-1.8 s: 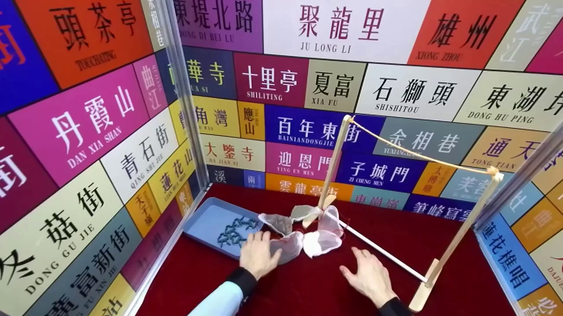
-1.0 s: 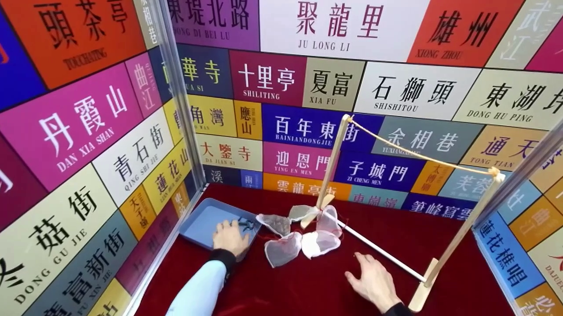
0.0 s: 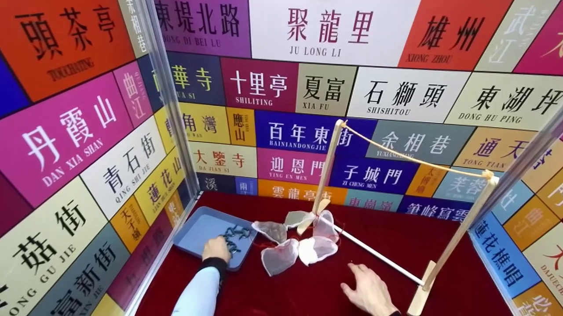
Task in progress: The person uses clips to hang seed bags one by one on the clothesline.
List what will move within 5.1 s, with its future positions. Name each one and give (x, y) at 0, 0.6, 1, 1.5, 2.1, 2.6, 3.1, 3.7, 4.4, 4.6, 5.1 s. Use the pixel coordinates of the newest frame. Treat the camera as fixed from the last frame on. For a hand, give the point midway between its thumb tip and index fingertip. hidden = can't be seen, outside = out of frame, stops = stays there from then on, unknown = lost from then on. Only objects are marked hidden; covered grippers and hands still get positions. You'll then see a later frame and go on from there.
pale mesh seed bag: (280, 257) (280, 257) (280, 257) (280, 257) (280, 257) (289, 253) (281, 252) (283, 234) (318, 206) (328, 196) (334, 176)
dark green clip: (224, 239) (233, 230) (256, 228) (294, 235) (313, 258) (321, 256) (322, 265) (326, 250) (349, 175) (358, 144) (354, 145)
left hand: (231, 244) (239, 233) (264, 219) (299, 230) (318, 239) (301, 244) (286, 254) (286, 234) (317, 200) (325, 190) (332, 171)
right hand: (352, 270) (350, 269) (341, 267) (320, 261) (319, 263) (332, 264) (335, 272) (343, 255) (370, 180) (378, 150) (369, 142)

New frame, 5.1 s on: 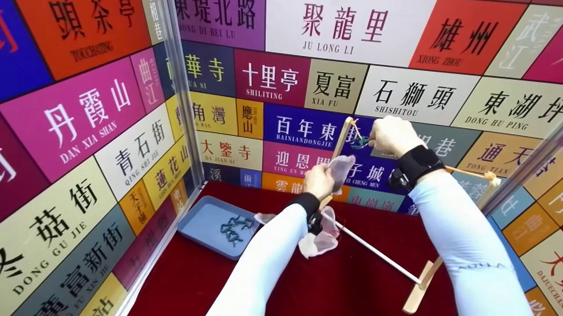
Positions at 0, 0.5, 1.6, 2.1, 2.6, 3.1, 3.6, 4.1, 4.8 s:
pale mesh seed bag: (340, 170) (352, 158) (359, 164) stops
dark green clip: (361, 141) (358, 150) (362, 151) stops
dark green clip: (234, 237) (234, 237) (234, 237) hidden hidden hidden hidden hidden (249, 223)
left hand: (337, 166) (352, 158) (335, 158) (302, 175) (272, 197) (243, 224) (244, 237) (244, 238) (254, 220)
right hand: (376, 139) (376, 144) (363, 158) (360, 185) (352, 210) (353, 227) (353, 239) (348, 249) (347, 253)

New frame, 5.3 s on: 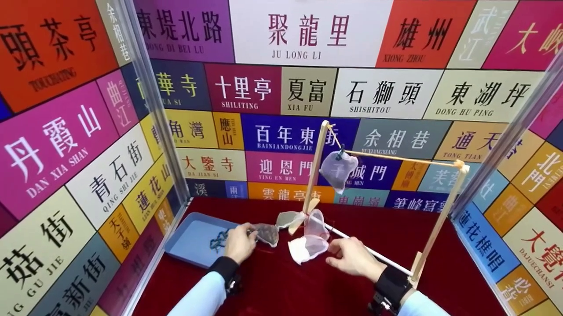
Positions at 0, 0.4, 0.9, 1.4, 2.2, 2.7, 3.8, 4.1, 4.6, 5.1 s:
white mesh seed bag: (307, 248) (307, 248) (307, 248) (307, 248) (311, 248) (311, 245) (325, 214) (330, 204) (342, 185) (353, 180)
dark green clip: (252, 233) (280, 235) (308, 253) (313, 255) (333, 257) (341, 255) (357, 177) (362, 172) (370, 165) (367, 171)
left hand: (262, 226) (286, 228) (314, 241) (319, 244) (311, 246) (305, 248) unknown
right hand: (332, 253) (325, 246) (314, 245) (327, 255) (351, 257) (359, 258) (380, 179) (391, 152) (387, 158) (382, 165)

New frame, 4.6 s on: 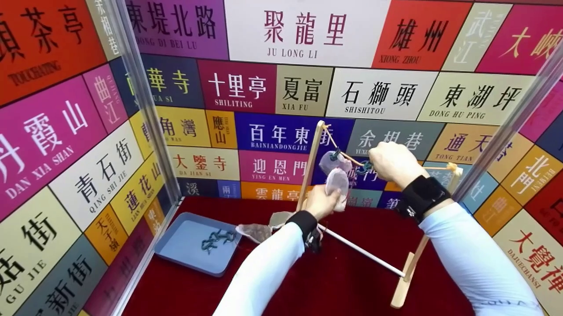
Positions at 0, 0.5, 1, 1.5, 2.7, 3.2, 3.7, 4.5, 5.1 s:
white mesh seed bag: (337, 186) (348, 181) (348, 179) (352, 184) (359, 183) stops
dark green clip: (208, 244) (208, 244) (208, 244) (208, 244) hidden hidden hidden (237, 233) (294, 244)
left hand: (345, 188) (354, 182) (351, 183) (338, 194) (222, 238) (220, 245) (227, 251) (247, 229) (301, 236)
right hand: (383, 159) (377, 166) (372, 174) (373, 181) (357, 237) (355, 249) (352, 257) (344, 259) (320, 251)

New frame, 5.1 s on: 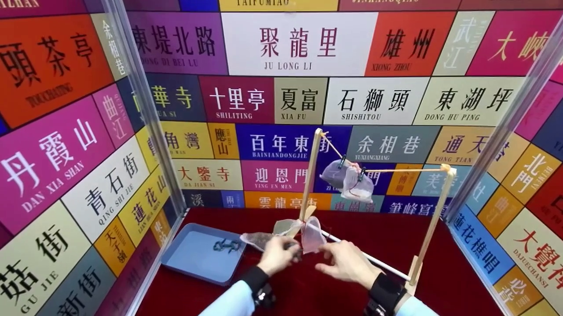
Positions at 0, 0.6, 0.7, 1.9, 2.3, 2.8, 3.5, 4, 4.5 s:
mesh bag of dark seeds: (256, 240) (256, 240) (256, 240) (263, 242) (262, 240) (277, 231) (326, 231) (354, 221) (362, 204)
dark green clip: (296, 249) (314, 258) (315, 257) (330, 256) (332, 258) (335, 243) (368, 180) (376, 178) (377, 181)
left hand: (304, 242) (323, 246) (321, 246) (272, 230) (270, 229) (281, 221) (335, 214) (362, 202) (370, 186)
right hand: (323, 256) (326, 259) (330, 262) (349, 265) (351, 265) (355, 249) (389, 187) (401, 173) (399, 172)

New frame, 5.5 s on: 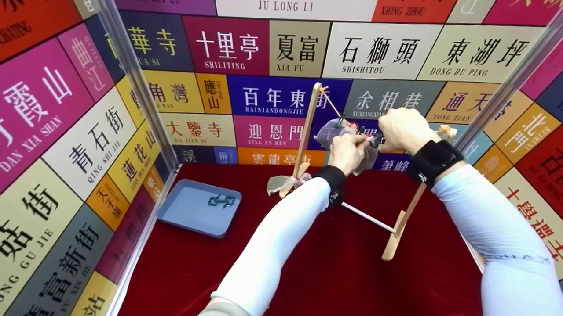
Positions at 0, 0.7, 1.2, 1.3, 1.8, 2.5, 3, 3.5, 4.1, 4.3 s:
dark green clip: (227, 202) hidden hidden hidden hidden hidden hidden (234, 198) (312, 192) (324, 199)
left hand: (375, 135) (323, 135) (267, 144) (257, 148) (234, 192) (233, 211) (224, 212) (243, 197) (313, 183) (327, 185)
right hand: (391, 138) (374, 154) (365, 176) (363, 178) (360, 198) (356, 214) (353, 220) (349, 219) (329, 206) (330, 202)

